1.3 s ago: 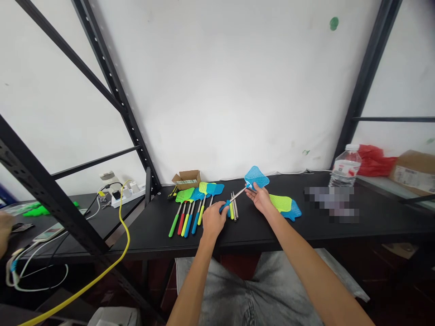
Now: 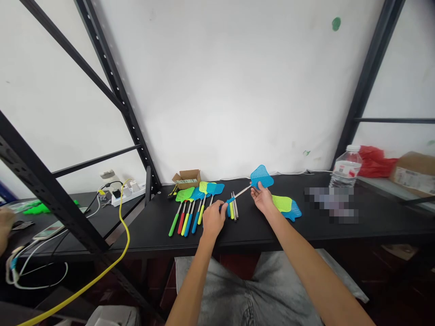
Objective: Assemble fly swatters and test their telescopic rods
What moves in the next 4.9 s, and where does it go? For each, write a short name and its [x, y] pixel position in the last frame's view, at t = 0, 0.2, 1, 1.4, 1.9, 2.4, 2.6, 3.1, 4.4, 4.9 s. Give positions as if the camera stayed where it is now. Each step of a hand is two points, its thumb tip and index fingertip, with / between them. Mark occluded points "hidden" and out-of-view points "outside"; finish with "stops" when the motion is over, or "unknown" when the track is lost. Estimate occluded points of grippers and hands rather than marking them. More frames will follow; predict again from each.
blue fly swatter: [248, 187] [247, 188] [249, 188] [248, 187] [246, 188] [230, 186] [218, 193] [216, 197] stops
metal telescopic rod: [236, 206] [236, 206] [236, 206] [236, 206] [236, 206] [236, 206] [236, 206] [236, 206] [239, 203] [241, 198]
left hand: [226, 204]/[225, 205] [226, 204]/[225, 205] [226, 203]/[225, 212] [226, 204]/[224, 207] [226, 206]/[224, 208] [223, 206]/[224, 199] [216, 207]/[218, 197] [217, 208]/[218, 206] [232, 212]/[229, 210] [231, 212]/[230, 209]
right hand: [258, 181]/[258, 183] [257, 181]/[257, 184] [259, 180]/[259, 184] [258, 181]/[258, 185] [255, 181]/[257, 185] [240, 191]/[239, 194] [241, 191]/[239, 195] [236, 196]/[239, 201] [236, 198]/[238, 204] [239, 192]/[240, 201]

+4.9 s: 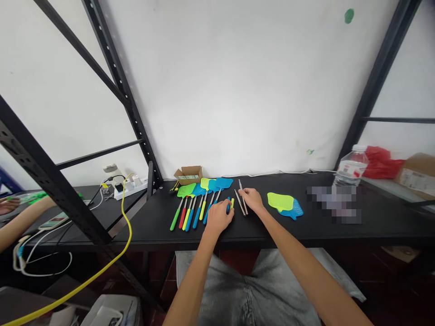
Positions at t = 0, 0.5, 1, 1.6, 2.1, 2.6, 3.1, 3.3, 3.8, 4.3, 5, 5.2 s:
yellow handle grip: [232, 205] [233, 205] [234, 207] [233, 198] [233, 198] [234, 199] [235, 199] [235, 198] [233, 199] [232, 200] [227, 197] [227, 196]
metal telescopic rod: [243, 196] [245, 193] [248, 188] [254, 185] [254, 186] [254, 188] [251, 187] [249, 186] [247, 188] [246, 189] [236, 184] [236, 184]
left hand: [232, 209]/[231, 206] [232, 210]/[231, 208] [235, 212]/[230, 213] [229, 203]/[227, 205] [229, 203]/[226, 205] [228, 203]/[227, 204] [229, 204]/[229, 204] [229, 204]/[229, 203] [229, 202]/[230, 202] [228, 203]/[229, 202] [226, 200]/[226, 201] [226, 200]/[226, 201]
right hand: [240, 190]/[241, 198] [245, 186]/[244, 194] [249, 184]/[247, 190] [256, 181]/[254, 185] [255, 183]/[254, 186] [254, 184]/[254, 188] [250, 184]/[248, 190] [246, 184]/[245, 191] [250, 183]/[246, 186] [248, 184]/[245, 189] [250, 185]/[247, 192] [244, 189]/[241, 196]

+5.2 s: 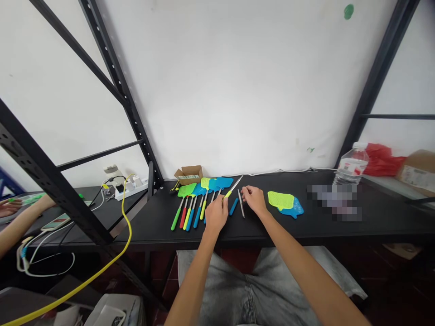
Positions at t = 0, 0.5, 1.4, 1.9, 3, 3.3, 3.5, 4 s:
metal telescopic rod: [237, 183] [241, 185] [243, 187] [247, 190] [244, 187] stops
metal telescopic rod: [241, 203] [230, 203] stops
right hand: [245, 188]/[242, 195] [244, 189]/[241, 195] [243, 189]/[241, 196] [241, 190]/[240, 198] [243, 190]/[240, 194] [258, 185]/[257, 188] [271, 196]/[276, 180] [277, 207]/[279, 188]

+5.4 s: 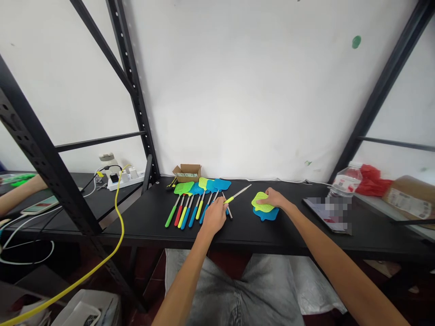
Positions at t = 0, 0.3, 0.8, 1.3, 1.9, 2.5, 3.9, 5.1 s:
yellow swatter head: [263, 202] [263, 199] [258, 187] [252, 187] [273, 183] [268, 184] stops
right hand: [259, 202]/[266, 195] [261, 195]/[265, 190] [258, 182]/[258, 178] [256, 193]/[256, 194] [267, 185]/[268, 184] [264, 187]/[262, 184] stops

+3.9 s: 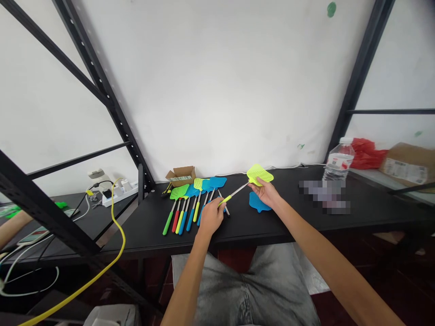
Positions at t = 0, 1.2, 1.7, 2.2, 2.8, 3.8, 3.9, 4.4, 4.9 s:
metal telescopic rod: [240, 188] [239, 190] [239, 190] [239, 190] [239, 190] [238, 190] [238, 190] [237, 192] [234, 196]
yellow swatter head: [260, 175] [260, 174] [259, 174] [259, 173] [259, 173] [259, 172] [258, 172] [256, 176] [252, 180]
right hand: [256, 178]/[255, 176] [256, 178]/[256, 175] [255, 179]/[256, 174] [255, 179]/[255, 175] [254, 179]/[254, 175] [253, 180]/[251, 176] [252, 181]/[250, 176] [250, 183]/[247, 182] [246, 185]/[244, 191]

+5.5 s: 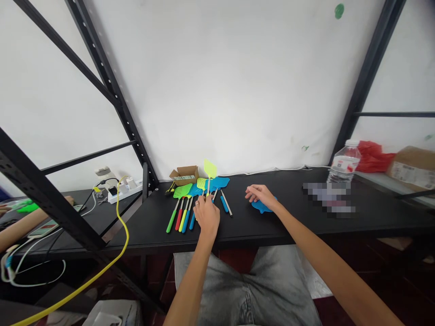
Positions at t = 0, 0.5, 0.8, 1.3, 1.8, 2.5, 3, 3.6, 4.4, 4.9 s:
metal telescopic rod: [226, 202] [226, 202] [226, 202] [226, 201] [232, 200] [234, 200] [234, 197] [236, 192] stops
yellow swatter head: [211, 169] [218, 182] stops
left hand: [210, 204]/[212, 197] [210, 207]/[213, 200] [210, 207]/[213, 201] [234, 209]/[234, 204] [226, 209]/[233, 207] [220, 201]/[229, 196] [219, 199]/[226, 195] [221, 199]/[224, 194] [226, 201]/[226, 202] [225, 201]/[225, 203]
right hand: [248, 187]/[247, 193] [248, 187]/[247, 193] [248, 187]/[247, 193] [247, 190]/[246, 196] [246, 193]/[246, 197] [244, 199]/[242, 198] [246, 193]/[245, 195] [249, 188]/[248, 193] [251, 186]/[250, 191] [270, 186]/[266, 193]

